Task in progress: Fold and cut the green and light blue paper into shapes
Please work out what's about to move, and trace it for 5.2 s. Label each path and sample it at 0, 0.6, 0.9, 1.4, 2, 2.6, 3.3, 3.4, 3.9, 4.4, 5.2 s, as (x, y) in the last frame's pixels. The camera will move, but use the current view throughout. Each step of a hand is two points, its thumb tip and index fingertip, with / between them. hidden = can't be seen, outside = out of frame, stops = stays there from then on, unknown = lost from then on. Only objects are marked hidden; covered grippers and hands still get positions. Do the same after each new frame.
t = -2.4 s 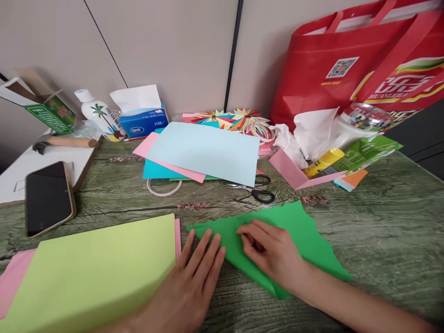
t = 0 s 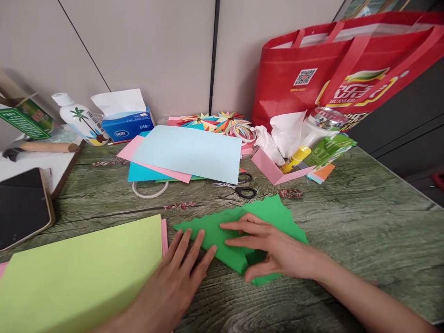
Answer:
left hand: (197, 282)/(216, 249) (194, 282)/(221, 251) (194, 285)/(221, 252) (201, 288)/(220, 251) (198, 290)/(218, 253) (200, 286)/(218, 253) (200, 292)/(218, 248) (201, 294)/(218, 247) (201, 295)/(216, 245) (203, 296)/(215, 245) (201, 288)/(222, 250)
right hand: (246, 278)/(225, 242) (278, 197)/(273, 191) (255, 259)/(241, 245) (247, 283)/(224, 250) (247, 283)/(224, 252) (247, 286)/(224, 253) (246, 278)/(223, 239) (247, 278)/(224, 238) (246, 278)/(224, 240) (256, 229)/(246, 219) (295, 206)/(289, 203)

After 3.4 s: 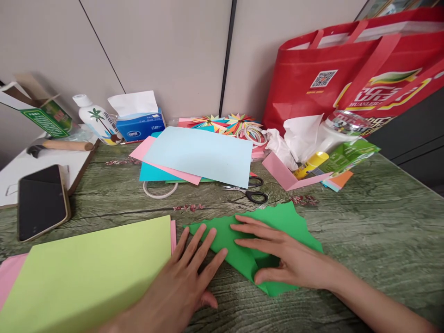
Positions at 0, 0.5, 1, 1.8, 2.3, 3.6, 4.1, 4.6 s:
left hand: (209, 299)/(227, 252) (208, 300)/(225, 249) (210, 300)/(224, 249) (209, 293)/(231, 255) (217, 288)/(232, 254) stops
right hand: (258, 287)/(235, 243) (258, 287)/(234, 245) (269, 235)/(258, 224) (312, 215)/(304, 210) outside/(424, 279) unknown

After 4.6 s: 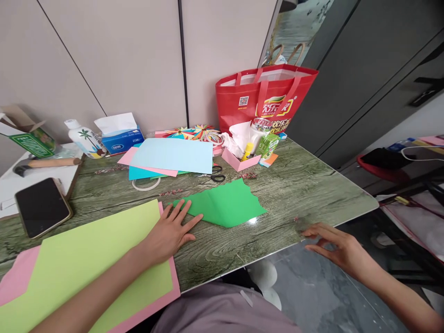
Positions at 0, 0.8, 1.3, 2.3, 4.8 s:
right hand: (308, 244)/(305, 242) (313, 232)/(312, 234) (259, 189)/(260, 202) (303, 224)/(294, 214) (303, 204)/(304, 201)

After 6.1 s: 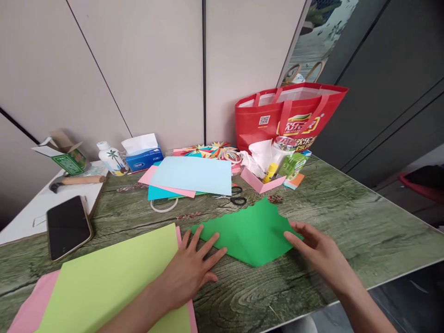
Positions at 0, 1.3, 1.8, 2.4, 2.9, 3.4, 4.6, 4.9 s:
green paper sheet with jagged edges: (250, 232) (214, 259) (225, 239) (214, 258) (246, 236) (250, 234) stops
right hand: (286, 234)/(283, 227) (238, 282)/(216, 248) (238, 258)/(228, 241) (228, 286)/(207, 250) (267, 248)/(254, 234) (229, 229)/(234, 229) (230, 228)/(226, 232) (231, 227)/(225, 231)

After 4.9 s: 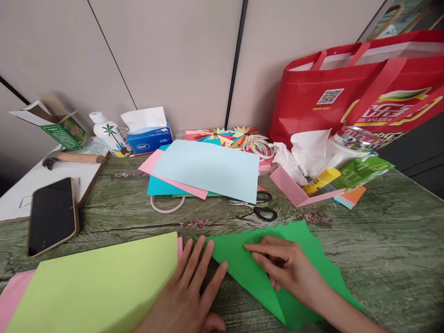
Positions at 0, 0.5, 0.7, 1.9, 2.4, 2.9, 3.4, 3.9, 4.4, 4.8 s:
green paper sheet with jagged edges: (279, 268) (278, 268) (278, 268) (276, 269) (278, 270) (281, 272) (286, 278) (284, 279) (286, 281) (268, 263)
left hand: (220, 324)/(229, 265) (223, 324)/(224, 266) (223, 326)/(223, 268) (215, 319)/(223, 269) (214, 309)/(219, 265) (222, 331)/(217, 266) outside/(241, 286) outside/(224, 265) outside/(223, 263) (211, 321)/(213, 253)
right hand: (253, 255)/(242, 254) (252, 257)/(242, 254) (251, 258)/(242, 256) (251, 257)/(243, 257) (251, 257)/(242, 256) (253, 259)/(241, 257) (232, 292)/(224, 288) (249, 313)/(239, 301) outside outside

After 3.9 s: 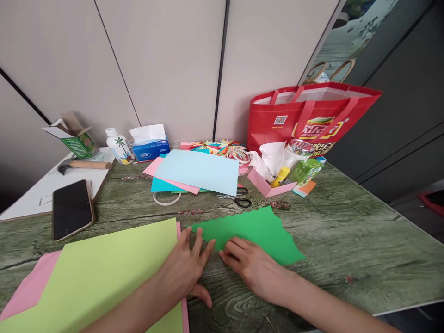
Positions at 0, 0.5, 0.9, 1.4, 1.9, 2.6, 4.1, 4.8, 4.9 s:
green paper sheet with jagged edges: (251, 238) (252, 239) (242, 230) (242, 230) (242, 230) (242, 230) (242, 230) (254, 245) (253, 242)
left hand: (212, 311)/(213, 241) (211, 302)/(212, 240) (203, 279)/(204, 233) (203, 246)/(202, 230) (202, 244)/(200, 230) (200, 243)/(201, 231) (201, 246)/(202, 236) (200, 241)/(202, 241) (199, 239)/(202, 239)
right hand: (230, 266)/(223, 261) (267, 294)/(250, 279) (322, 310)/(325, 275) (290, 301)/(288, 267) (290, 229)/(286, 218) (292, 222)/(285, 218) (283, 223)/(271, 217) (212, 245)/(203, 237) (213, 245)/(203, 237)

